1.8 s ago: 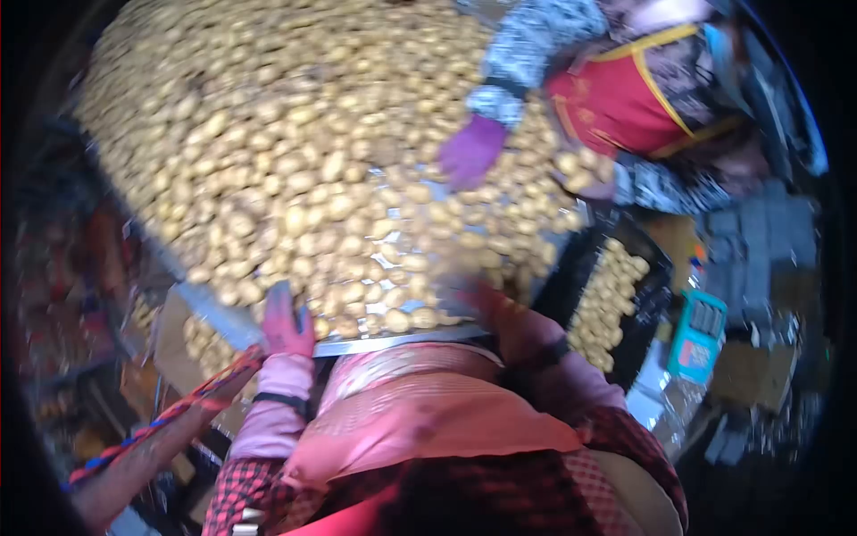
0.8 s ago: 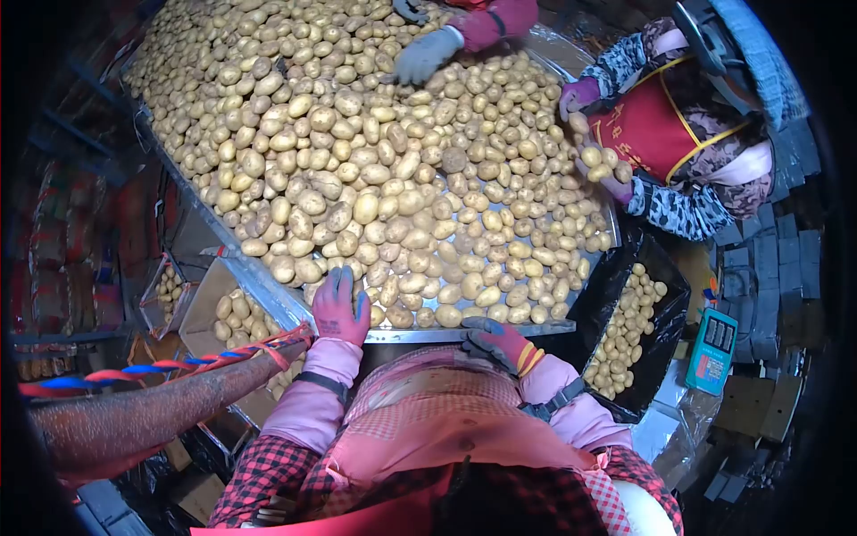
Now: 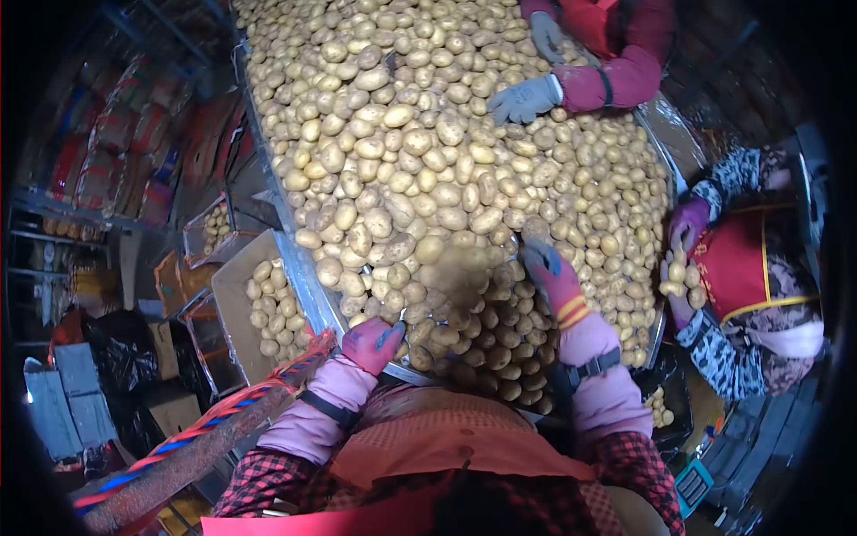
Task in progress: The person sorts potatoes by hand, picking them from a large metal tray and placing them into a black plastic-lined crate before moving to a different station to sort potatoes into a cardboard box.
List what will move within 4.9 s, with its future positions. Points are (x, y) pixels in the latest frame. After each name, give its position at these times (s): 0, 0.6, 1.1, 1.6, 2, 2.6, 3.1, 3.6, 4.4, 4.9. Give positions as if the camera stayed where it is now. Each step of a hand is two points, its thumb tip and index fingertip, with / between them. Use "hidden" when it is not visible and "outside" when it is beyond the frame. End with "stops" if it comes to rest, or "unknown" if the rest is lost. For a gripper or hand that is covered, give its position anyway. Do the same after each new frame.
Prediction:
handful of yellow potatoes: hidden (438, 164) (464, 211) (415, 302) (418, 312) (430, 336) (418, 327) (418, 328) (435, 381) (519, 444)
oval yellow potato: hidden hidden hidden hidden hidden hidden hidden hidden (486, 399) (571, 493)
left hand: (399, 331)/(391, 335) (390, 307)/(386, 285) (426, 289)/(432, 274) (402, 283)/(427, 273) (417, 295)/(433, 289) (421, 293)/(461, 317) (413, 317)/(439, 300) (435, 332)/(447, 300) (465, 409)/(471, 379) (537, 425)/(556, 430)
right hand: (524, 263)/(523, 243) (431, 182)/(439, 151) (460, 237)/(457, 203) (452, 210)/(449, 182) (418, 191)/(423, 156) (462, 281)/(469, 250) (435, 205)/(444, 184) (426, 226)/(436, 207) (517, 381)/(473, 381) (582, 503)/(567, 474)

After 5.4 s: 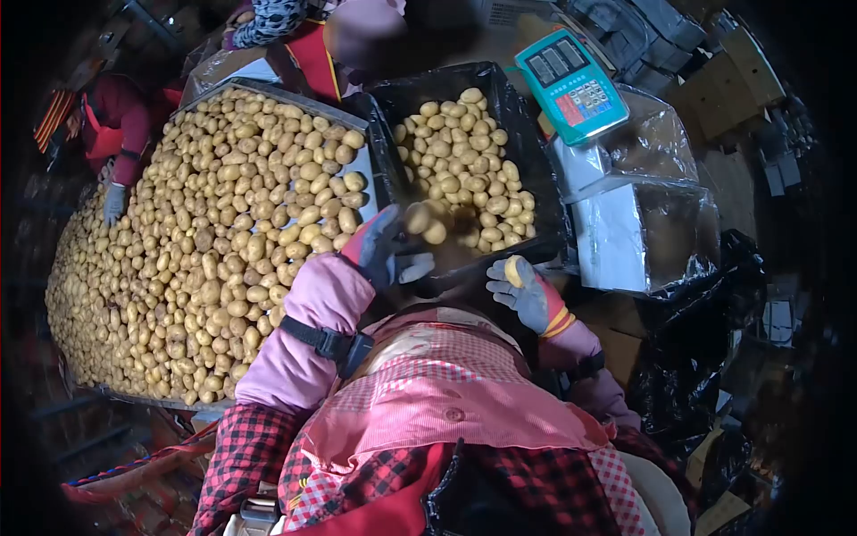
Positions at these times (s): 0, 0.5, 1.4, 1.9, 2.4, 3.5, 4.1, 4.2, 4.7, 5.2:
oval yellow potato: (514, 272) (455, 240) (250, 419) (224, 479) hidden hidden hidden hidden hidden hidden
round yellow potato: hidden hidden hidden hidden hidden (206, 302) (263, 442) (256, 451) hidden hidden
left hand: (389, 207)/(415, 222) (377, 237)/(421, 258) (241, 426)/(245, 404) (241, 488)/(230, 482) (249, 417)/(260, 430) (239, 389)/(253, 374) (244, 439)/(259, 417) (247, 457)/(255, 431) (236, 428)/(242, 406) (234, 411)/(240, 392)
right hand: (525, 257)/(498, 264) (463, 231)/(439, 235) (274, 351)/(286, 358) (259, 383)/(273, 388) (291, 358)/(299, 361) (206, 314)/(202, 309) (255, 363)/(264, 362) (274, 357)/(282, 359) (291, 348)/(284, 341) (274, 288)/(272, 277)

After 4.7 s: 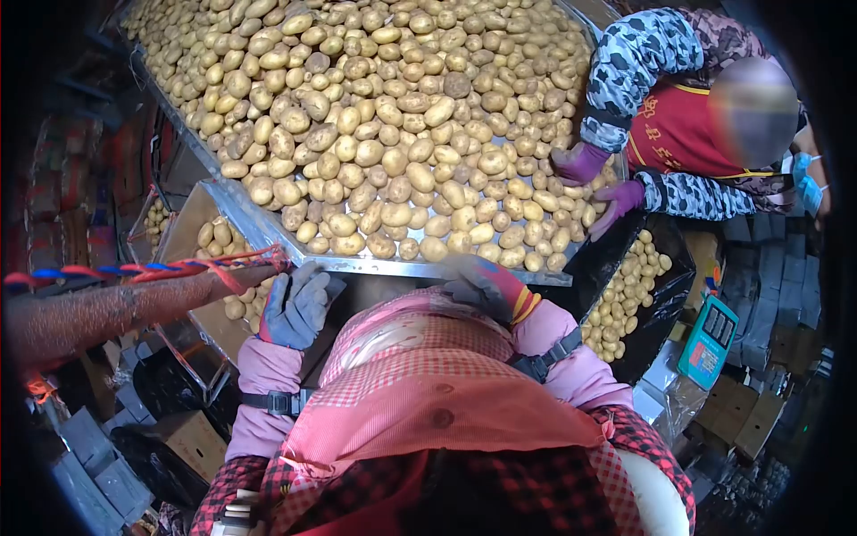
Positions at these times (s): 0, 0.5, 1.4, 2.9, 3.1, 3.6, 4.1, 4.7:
left hand: (275, 276)/(309, 262) (295, 258)/(322, 246) (362, 240)/(386, 212) (315, 272)/(340, 267) (327, 240)/(332, 222) (376, 174)/(369, 139) (331, 209)/(304, 177) (331, 208)/(306, 178)
right hand: (453, 289)/(443, 270) (487, 222)/(484, 204) (418, 230)/(417, 191) (443, 321)/(450, 292) (453, 298)/(460, 267) (461, 229)/(454, 211) (391, 196)/(377, 192) (450, 25)/(453, 10)

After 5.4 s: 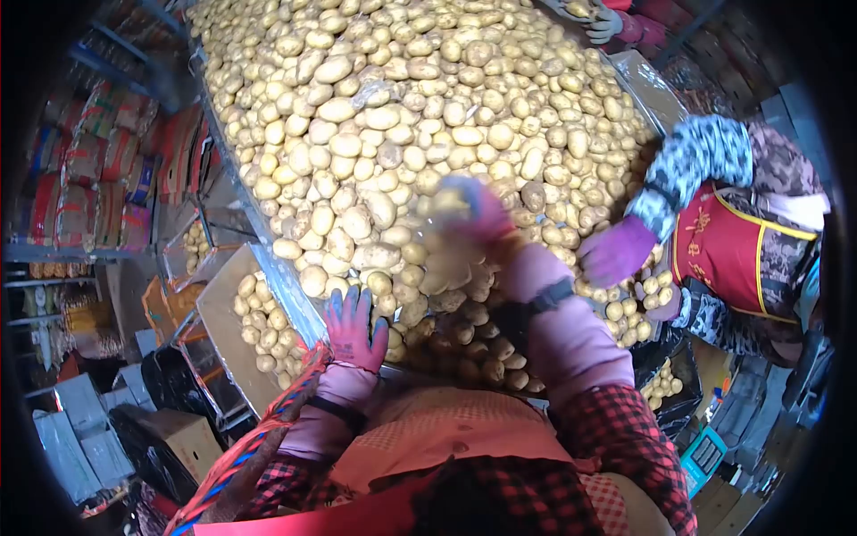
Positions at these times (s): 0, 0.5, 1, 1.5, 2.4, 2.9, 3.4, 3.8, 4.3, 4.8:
pair of yellow potatoes: (449, 204) (455, 138) (553, 270) (590, 472) hidden hidden hidden hidden hidden hidden
left hand: (382, 324)/(365, 291) (382, 322)/(365, 293) (382, 326)/(371, 298) stops
right hand: (443, 210)/(441, 182) (448, 148)/(461, 132) (601, 259)/(564, 235) (610, 470)/(594, 454) (618, 445)/(609, 421) (584, 422)/(587, 405) (616, 392)/(595, 374) (577, 333)/(569, 318) (502, 261)/(527, 246) (606, 330)/(595, 310)

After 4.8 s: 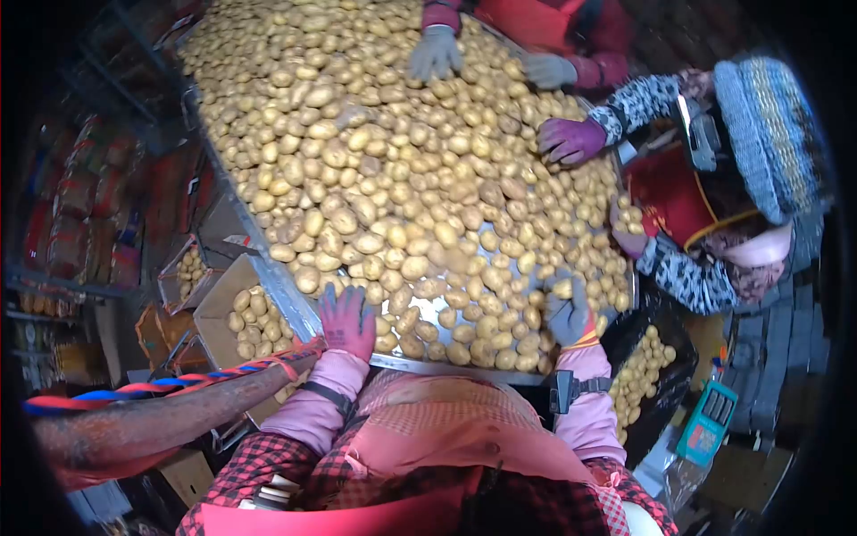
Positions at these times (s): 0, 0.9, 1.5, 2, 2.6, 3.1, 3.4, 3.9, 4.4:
small yellow potato: (562, 288) (503, 215) (461, 169) (156, 233) hidden hidden hidden hidden hidden
pair of yellow potatoes: hidden hidden hidden hidden hidden (457, 150) (406, 223) hidden hidden
right hand: (578, 286)/(564, 272) (405, 171)/(390, 164) (472, 166)/(455, 151) (299, 299)/(288, 281) (485, 202)/(491, 182) (448, 157)/(454, 144) (406, 230)/(406, 201) (428, 304)/(410, 286) (484, 152)/(484, 132)

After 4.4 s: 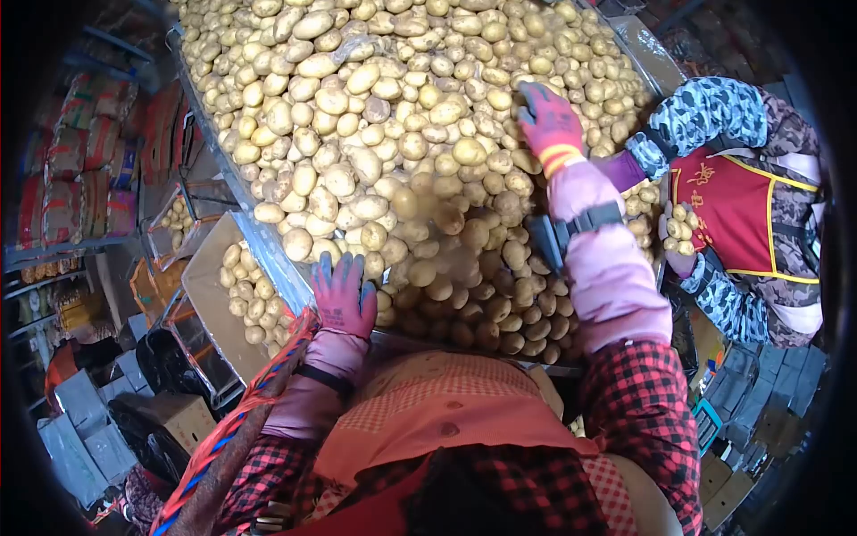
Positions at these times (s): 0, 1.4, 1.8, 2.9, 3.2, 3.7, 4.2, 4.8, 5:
pair of yellow potatoes: hidden (452, 167) (564, 298) hidden hidden hidden hidden hidden hidden
left hand: (372, 289)/(359, 258) (367, 287)/(356, 258) (368, 288)/(358, 262) (366, 291)/(358, 265) (368, 294)/(358, 268) (383, 315)/(370, 285) (531, 377)/(540, 356) (532, 387)/(538, 368) (529, 379)/(534, 359)
right hand: (524, 109)/(527, 83) (459, 185)/(442, 157) (585, 299)/(549, 265) (592, 400)/(592, 377) (552, 427)/(556, 406) (521, 467)/(524, 452) (623, 409)/(639, 391) (654, 400)/(641, 385) (649, 417)/(641, 403)

